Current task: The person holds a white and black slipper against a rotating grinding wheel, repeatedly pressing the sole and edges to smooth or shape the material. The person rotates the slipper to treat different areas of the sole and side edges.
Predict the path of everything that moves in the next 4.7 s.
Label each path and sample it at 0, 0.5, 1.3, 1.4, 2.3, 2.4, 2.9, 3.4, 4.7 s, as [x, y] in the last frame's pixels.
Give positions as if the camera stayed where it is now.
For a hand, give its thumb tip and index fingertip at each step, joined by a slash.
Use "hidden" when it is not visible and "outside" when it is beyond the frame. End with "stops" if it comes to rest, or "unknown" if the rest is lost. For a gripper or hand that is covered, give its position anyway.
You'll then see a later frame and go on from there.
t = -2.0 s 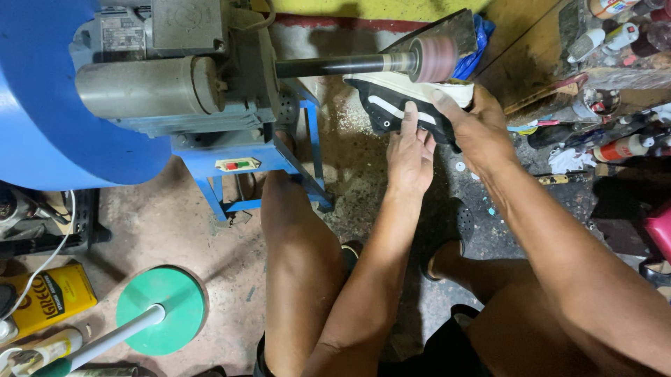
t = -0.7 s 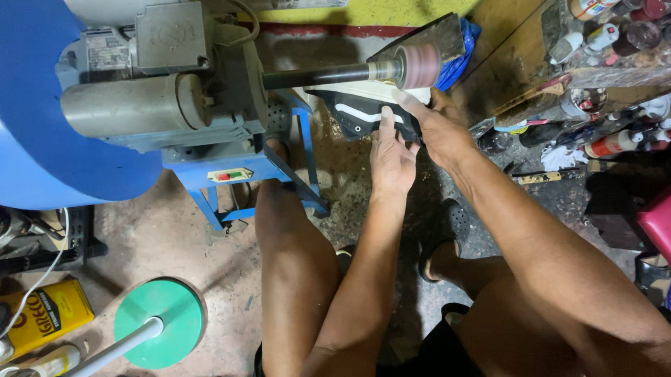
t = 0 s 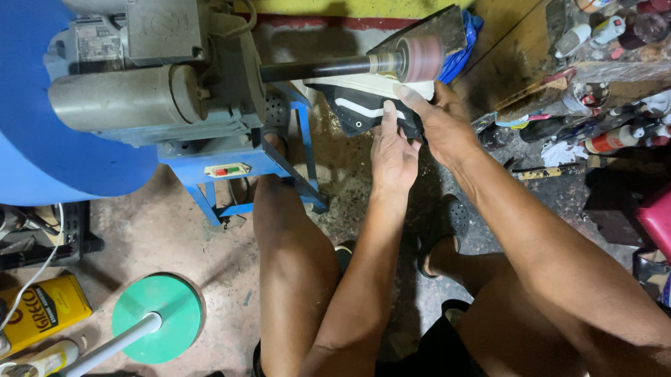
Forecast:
black and white sneaker: [370, 101] [370, 104] [371, 103] [373, 103] [382, 104] [386, 104] [403, 110] [426, 114] [394, 101]
left hand: [386, 111]/[390, 105] [384, 111]/[388, 105] [385, 111]/[390, 106] [386, 112]/[390, 107] [400, 110]/[410, 113] [404, 112]/[413, 114] [422, 117]/[432, 122] [448, 124]/[454, 128] [374, 98]/[400, 94]
right hand: [404, 92]/[406, 83] [401, 92]/[402, 86] [403, 93]/[404, 84] [403, 94]/[404, 85] [418, 94]/[416, 85] [421, 96]/[418, 86] [442, 104]/[440, 91] [472, 114]/[472, 96] [393, 109]/[419, 90]

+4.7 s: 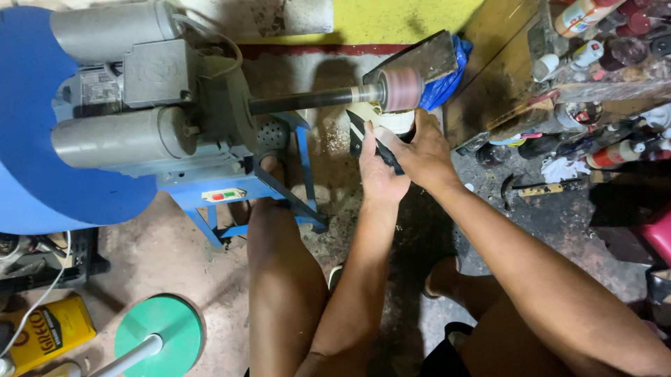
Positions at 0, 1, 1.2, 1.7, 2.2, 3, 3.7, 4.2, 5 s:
black and white sneaker: [382, 126] [376, 123] [379, 125] [383, 125] [381, 127] [380, 127] [383, 126] [392, 125] [398, 129]
left hand: [362, 123]/[387, 119] [369, 119]/[386, 112] [372, 122]/[390, 114] [378, 116]/[394, 113] [377, 121]/[395, 115] [373, 117]/[393, 110] [378, 120]/[398, 114] [388, 121]/[411, 112] [399, 129]/[421, 121]
right hand: [380, 134]/[406, 115] [381, 119]/[408, 98] [386, 124]/[405, 108] [392, 122]/[411, 105] [390, 125]/[409, 103] [389, 123]/[409, 102] [392, 122]/[410, 102] [401, 122]/[413, 108] [414, 130]/[425, 116]

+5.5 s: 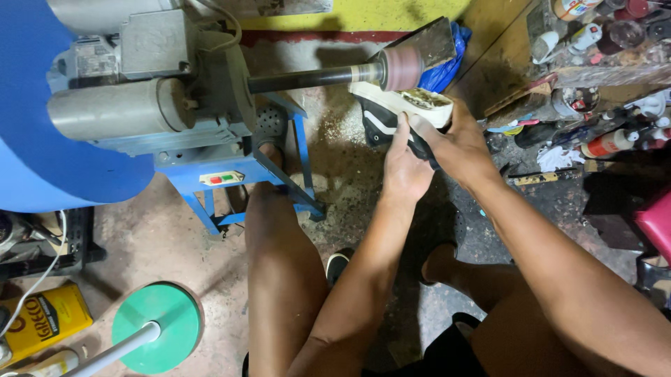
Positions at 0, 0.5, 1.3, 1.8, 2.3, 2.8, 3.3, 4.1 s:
black and white sneaker: [401, 115] [403, 114] [404, 116] [403, 117] [427, 127] [470, 189] [559, 293] [533, 323]
left hand: [398, 119]/[423, 108] [397, 115]/[420, 104] [406, 119]/[430, 106] [405, 118]/[430, 106] [432, 135]/[457, 116] [442, 229]/[428, 230] [519, 314]/[529, 281] [445, 275]/[477, 273]
right hand: [416, 120]/[431, 99] [414, 116]/[430, 89] [424, 121]/[433, 96] [423, 117]/[432, 93] [453, 137]/[466, 106] [508, 184]/[508, 155] [595, 273]/[557, 230] [663, 314]/[585, 235]

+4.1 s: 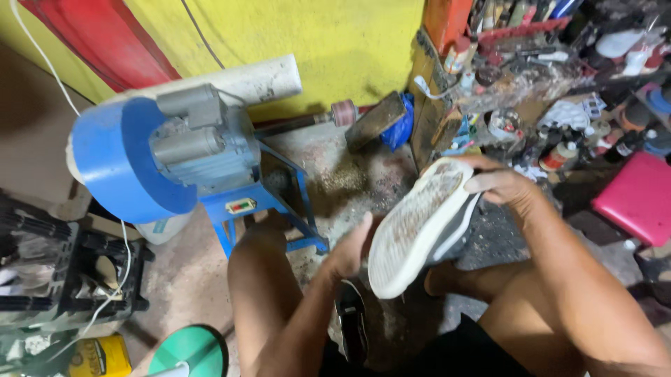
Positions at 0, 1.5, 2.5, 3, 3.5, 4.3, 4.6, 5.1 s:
black and white sneaker: [425, 225] [393, 187] [372, 146] [368, 143] [367, 141] stops
left hand: [369, 212]/[397, 215] [338, 181]/[344, 170] [334, 149]/[334, 147] [330, 147]/[332, 142] [329, 146]/[328, 146] [330, 147]/[329, 142] [326, 148]/[330, 144] [325, 146]/[326, 145]
right hand: [472, 187]/[435, 166] [419, 189]/[396, 173] [396, 135]/[401, 123] [392, 131]/[396, 122] [390, 129]/[393, 118] [395, 129]/[396, 117] [389, 129]/[392, 119] [385, 124]/[389, 115]

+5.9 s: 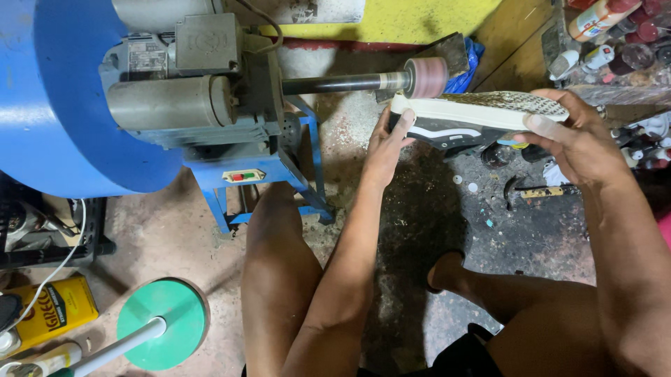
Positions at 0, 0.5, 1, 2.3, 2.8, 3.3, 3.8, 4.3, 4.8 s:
black and white sneaker: [472, 118] [430, 122] [414, 117] [462, 121] [468, 123] [480, 120] [478, 117] [470, 124] [427, 125]
left hand: [407, 115]/[399, 99] [373, 114]/[367, 108] [357, 109]/[356, 103] [394, 114]/[390, 104] [413, 117]/[400, 100] [422, 118]/[410, 101] [417, 116]/[396, 96] [421, 120]/[407, 102] [428, 128]/[394, 105]
right hand: [530, 117]/[531, 95] [475, 119]/[485, 99] [455, 105]/[465, 94] [518, 112]/[522, 94] [525, 122]/[526, 100] [530, 122]/[536, 97] [527, 116]/[539, 89] [525, 113]/[523, 104] [452, 119]/[437, 124]

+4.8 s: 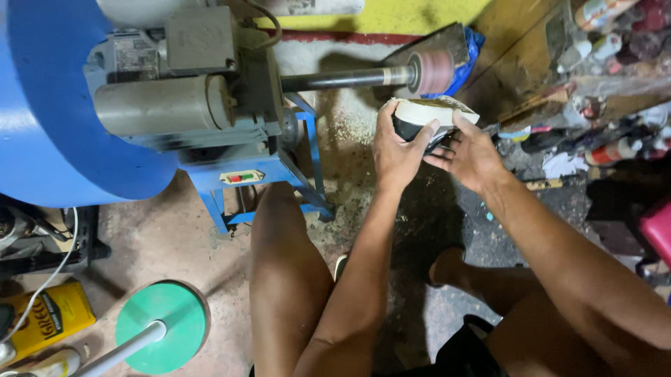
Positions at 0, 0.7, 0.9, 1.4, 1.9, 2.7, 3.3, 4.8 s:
black and white sneaker: [432, 120] [432, 108] [428, 112] [412, 122] [412, 119] [416, 121] [424, 121] [418, 111]
left hand: [434, 125]/[397, 100] [432, 108]/[393, 90] [428, 113]/[390, 95] [423, 133]/[390, 102] [422, 131]/[390, 98] [427, 134]/[398, 98] [426, 116]/[392, 99] [433, 107]/[389, 89]
right hand: [459, 114]/[441, 119] [460, 87]/[446, 97] [449, 94]/[445, 106] [422, 115]/[422, 114] [426, 117]/[420, 109] [427, 120]/[427, 117] [438, 133]/[443, 90] [433, 112]/[441, 89]

